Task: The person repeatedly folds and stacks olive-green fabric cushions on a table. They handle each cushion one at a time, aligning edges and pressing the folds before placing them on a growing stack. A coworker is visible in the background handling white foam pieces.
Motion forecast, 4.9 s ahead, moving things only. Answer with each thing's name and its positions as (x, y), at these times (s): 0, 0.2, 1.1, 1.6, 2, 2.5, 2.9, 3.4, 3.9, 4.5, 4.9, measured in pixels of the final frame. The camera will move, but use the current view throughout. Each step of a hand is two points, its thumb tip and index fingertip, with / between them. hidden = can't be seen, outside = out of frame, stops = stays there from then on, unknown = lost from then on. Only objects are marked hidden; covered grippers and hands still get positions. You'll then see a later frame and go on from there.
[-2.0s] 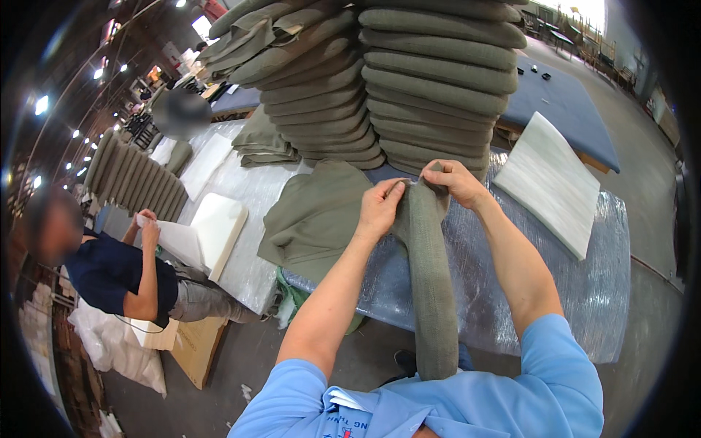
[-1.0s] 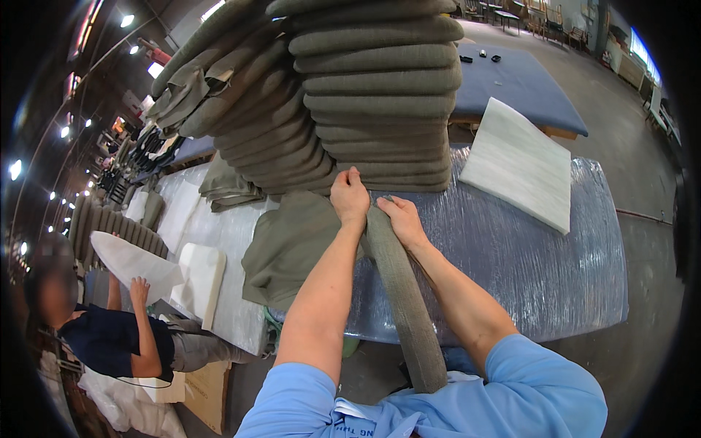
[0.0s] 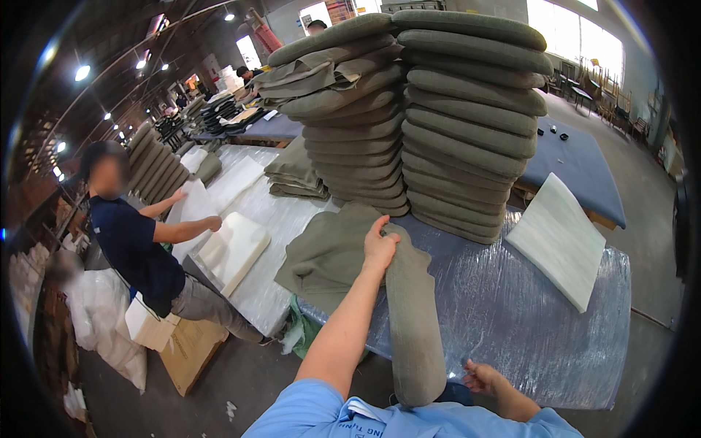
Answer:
olive-green fabric-covered cushion: (412, 312) (399, 303) (477, 352) (482, 347) (467, 340) (477, 348) (473, 373) (476, 375) (464, 369) (469, 365) (475, 348)
left hand: (397, 235)/(387, 213) (364, 236)/(354, 219) (401, 353)/(402, 348) (412, 366)/(412, 359) (403, 366)/(401, 358) (408, 355)/(405, 353) (409, 353)/(408, 347) (422, 345)/(419, 341) (419, 340)/(416, 338) (425, 342)/(417, 343) (425, 378)/(414, 386)
right hand: (464, 358)/(462, 365) (462, 353)/(452, 359) (564, 270)/(559, 281) (546, 255)/(545, 267) (518, 276)/(522, 277) (503, 295)/(500, 280) (434, 341)/(426, 333) (428, 344)/(431, 338) (425, 343)/(429, 336) (442, 332)/(439, 329) (489, 313)/(493, 296)

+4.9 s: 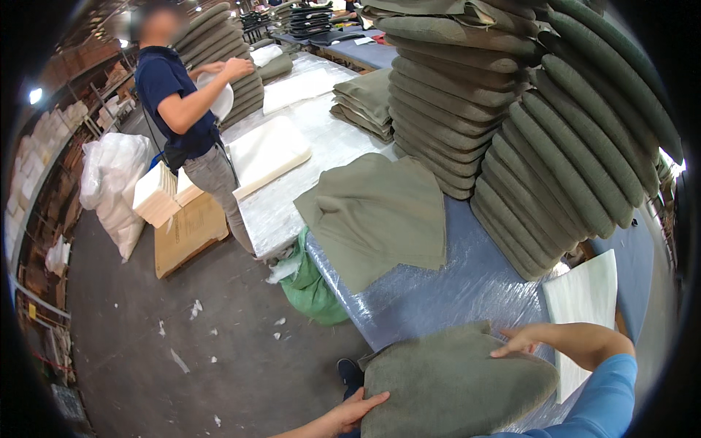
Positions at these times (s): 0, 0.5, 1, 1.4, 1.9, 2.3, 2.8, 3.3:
olive-green fabric-covered cushion: (455, 383) (453, 381) (448, 380) (437, 386) (439, 388) (433, 409) stops
left hand: (391, 390)/(376, 387) (392, 370)/(382, 385) (392, 365)/(382, 378) (384, 362)/(358, 364) (401, 347)/(400, 339) (413, 356)/(406, 351) (410, 345)/(404, 344) (411, 343)/(405, 342)
right hand: (488, 357)/(499, 338) (478, 348)/(487, 353) (477, 343)/(492, 337) (440, 346)/(441, 330) (434, 341)/(434, 332) (429, 354)/(431, 349) (422, 349)/(435, 350) (432, 351)/(438, 347)

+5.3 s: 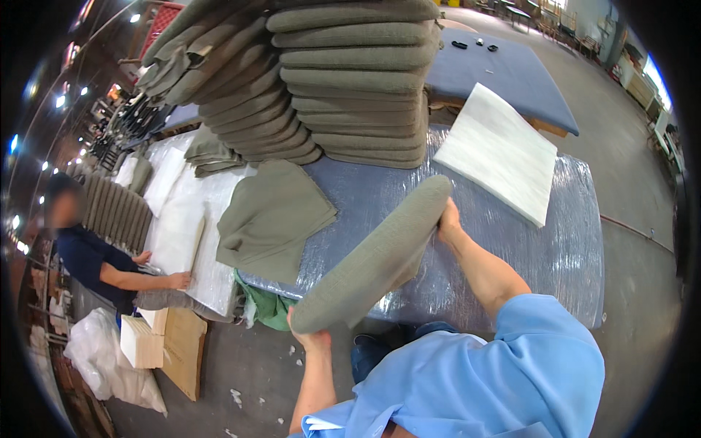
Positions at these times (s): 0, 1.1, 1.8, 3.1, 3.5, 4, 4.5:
olive-green fabric-covered cushion: (375, 258) (383, 297) (384, 279) (396, 257) (394, 259) (393, 269) (384, 283)
left hand: (289, 308)/(302, 293) (271, 253)/(290, 241) (396, 293)/(358, 266) (338, 159)/(349, 155) (339, 158)/(353, 154) (367, 229)/(387, 229) (376, 276)/(397, 277)
right hand: (445, 188)/(432, 187) (490, 297)/(475, 293) (410, 297)/(402, 268) (376, 143)/(360, 137) (378, 159)/(364, 153) (403, 215)/(392, 210) (406, 244)/(400, 237)

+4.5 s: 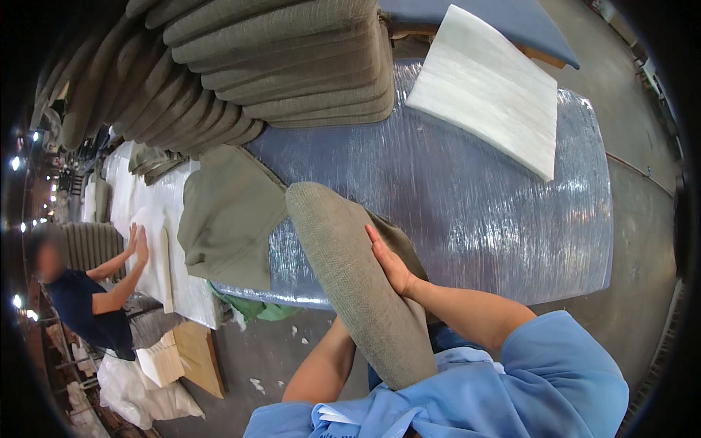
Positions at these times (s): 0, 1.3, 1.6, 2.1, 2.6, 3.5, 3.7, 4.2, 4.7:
olive-green fabric-covered cushion: (359, 283) (360, 294) (378, 301) (383, 277) (372, 277) (400, 256) (384, 279) (388, 264) (388, 249)
left hand: (350, 270)/(375, 263) (328, 316)/(314, 273) (361, 339)/(352, 298) (380, 327)/(376, 292) (366, 313)/(385, 294) (389, 301)/(383, 275) (363, 309)/(361, 273) (381, 292)/(375, 271) (371, 261)/(361, 248)
right hand: (375, 242)/(367, 225) (374, 255)/(349, 228) (412, 296)/(388, 254) (430, 307)/(398, 269) (413, 280)/(394, 266) (416, 296)/(398, 278) (419, 273)/(391, 248) (395, 286)/(386, 262) (371, 277)/(364, 265)

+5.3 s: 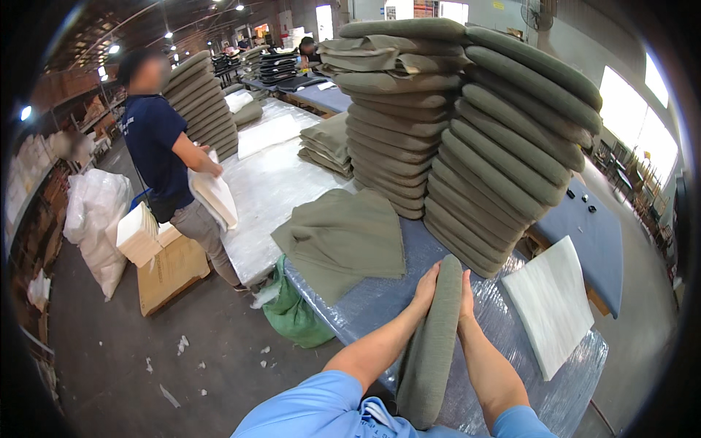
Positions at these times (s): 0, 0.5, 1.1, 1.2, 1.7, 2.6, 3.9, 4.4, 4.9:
olive-green fabric-covered cushion: (434, 342) (418, 358) (407, 379) (411, 374) (402, 391) (368, 390) (411, 406) (417, 408) (435, 417)
left hand: (438, 261)/(445, 260) (375, 315)/(399, 305) (360, 362)/(377, 351) (362, 361)/(381, 350) (363, 370)/(382, 358) (330, 366)/(359, 365) (376, 384)/(393, 378) (366, 379)/(372, 377) (394, 401)/(401, 397)
right hand: (470, 269)/(449, 265) (405, 292)/(385, 297) (381, 338)/(369, 348) (382, 339)/(374, 348) (377, 358)/(369, 353) (351, 361)/(334, 361) (389, 364)/(388, 358) (400, 356)/(403, 352) (410, 387)/(423, 385)

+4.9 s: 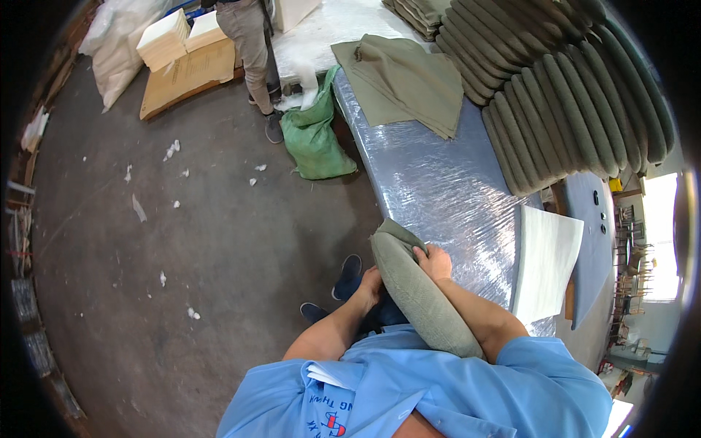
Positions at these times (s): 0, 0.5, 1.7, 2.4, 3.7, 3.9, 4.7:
olive-green fabric-covered cushion: (422, 296) (424, 280) (393, 299) (403, 299) (407, 302) (405, 304) (396, 303)
left hand: (389, 257)/(397, 256) (386, 244)/(393, 244) (372, 257)/(392, 258) (367, 230)/(392, 235) unknown
right hand: (414, 247)/(424, 254) (419, 231)/(423, 240) (403, 229)/(410, 242) (395, 230)/(400, 231) (432, 247)/(431, 251) (430, 245)/(429, 255) (419, 247)/(422, 265)

